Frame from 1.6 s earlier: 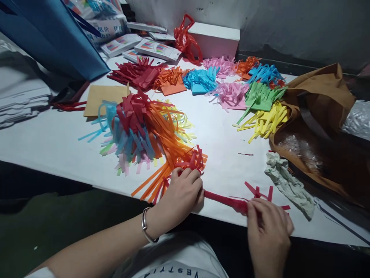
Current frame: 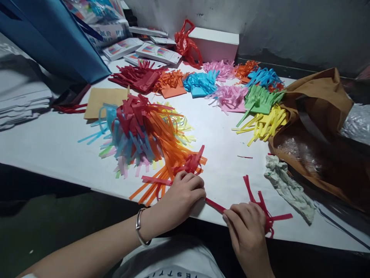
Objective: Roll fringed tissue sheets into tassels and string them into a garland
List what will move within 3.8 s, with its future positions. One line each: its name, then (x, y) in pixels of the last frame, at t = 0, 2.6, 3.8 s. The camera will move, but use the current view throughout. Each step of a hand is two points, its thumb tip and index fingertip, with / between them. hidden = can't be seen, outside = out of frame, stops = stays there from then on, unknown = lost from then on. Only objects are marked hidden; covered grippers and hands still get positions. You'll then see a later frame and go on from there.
red tissue tassel: (215, 205) hidden (258, 266)
left hand: (200, 195)/(205, 200) (301, 148)/(298, 151) (235, 203)/(239, 206)

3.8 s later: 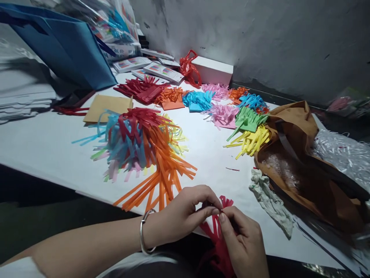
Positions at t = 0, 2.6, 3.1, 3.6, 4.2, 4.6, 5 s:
red tissue tassel: (219, 236) (143, 120) stops
white string: hidden (182, 154) (180, 167) (190, 173) (207, 165) (204, 161) (198, 164)
thin metal needle: (232, 169) (232, 169) (232, 169) (232, 169) (232, 169) (235, 167) (214, 198)
right hand: (221, 216)/(216, 229) (285, 203)/(261, 198) (338, 230)/(294, 218) (339, 225)/(327, 230) (241, 174)/(236, 175) (241, 171)/(238, 175) (213, 206)/(212, 204)

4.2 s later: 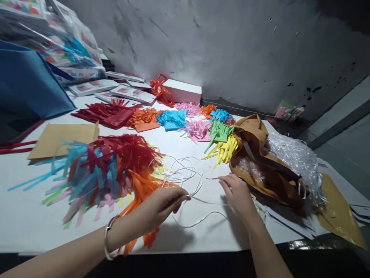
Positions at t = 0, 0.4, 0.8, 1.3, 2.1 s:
white string: (186, 181) (184, 178) (178, 182) (183, 185) (182, 183)
thin metal needle: (213, 178) (214, 177) (196, 211) (195, 218) (193, 224)
left hand: (190, 199)/(190, 207) (179, 193)/(188, 192) (191, 206)/(199, 202) (194, 220)/(200, 220) (195, 230)/(202, 233)
right hand: (218, 182)/(215, 184) (220, 179)/(218, 183) (196, 218)/(196, 217) (198, 227)/(197, 224) (197, 235)/(195, 233)

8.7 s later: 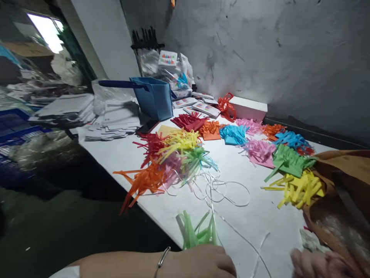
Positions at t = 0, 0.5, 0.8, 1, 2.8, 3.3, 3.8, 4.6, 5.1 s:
white string: hidden hidden hidden (236, 203) (221, 199) (222, 199) (223, 199) (236, 201) (238, 202)
thin metal needle: hidden hidden hidden hidden hidden hidden hidden (247, 238) (255, 267)
yellow tissue tassel: (180, 141) (189, 136) (193, 133) (227, 178) (200, 248) hidden hidden outside hidden
pink tissue tassel: (172, 166) (172, 166) (172, 166) (172, 166) (172, 166) (180, 171) (192, 178) (221, 244) outside

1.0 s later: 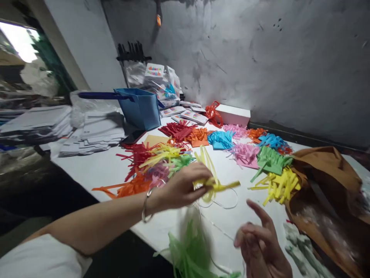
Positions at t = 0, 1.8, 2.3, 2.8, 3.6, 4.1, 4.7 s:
white string: (220, 205) (208, 204) (208, 204) (208, 203) (219, 203) (223, 204) (223, 204)
thin metal needle: hidden hidden hidden hidden (230, 237) (240, 266) (229, 268)
yellow tissue tassel: (208, 181) (186, 258) hidden hidden outside hidden hidden
pink tissue tassel: (159, 172) (159, 172) (168, 178) (178, 185) (202, 244) outside outside
left hand: (212, 185)/(213, 186) outside (173, 164)/(172, 169) (186, 171)/(182, 178) (212, 249)/(220, 237) (228, 272)/(224, 268) (220, 262)/(217, 263)
right hand: (247, 234)/(241, 235) (263, 255)/(255, 264) unknown

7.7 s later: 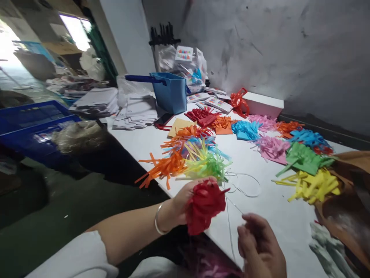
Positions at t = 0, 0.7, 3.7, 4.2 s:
red tissue tassel: (205, 205) (228, 246) hidden hidden
white string: (238, 188) (247, 188) hidden hidden
light blue tissue tassel: (195, 145) (195, 145) (213, 142) (224, 120)
left hand: (214, 185)/(214, 189) (244, 235)/(250, 239) (215, 142)/(214, 139) (224, 92)/(226, 95)
right hand: (240, 226)/(243, 221) (264, 239)/(257, 230) unknown

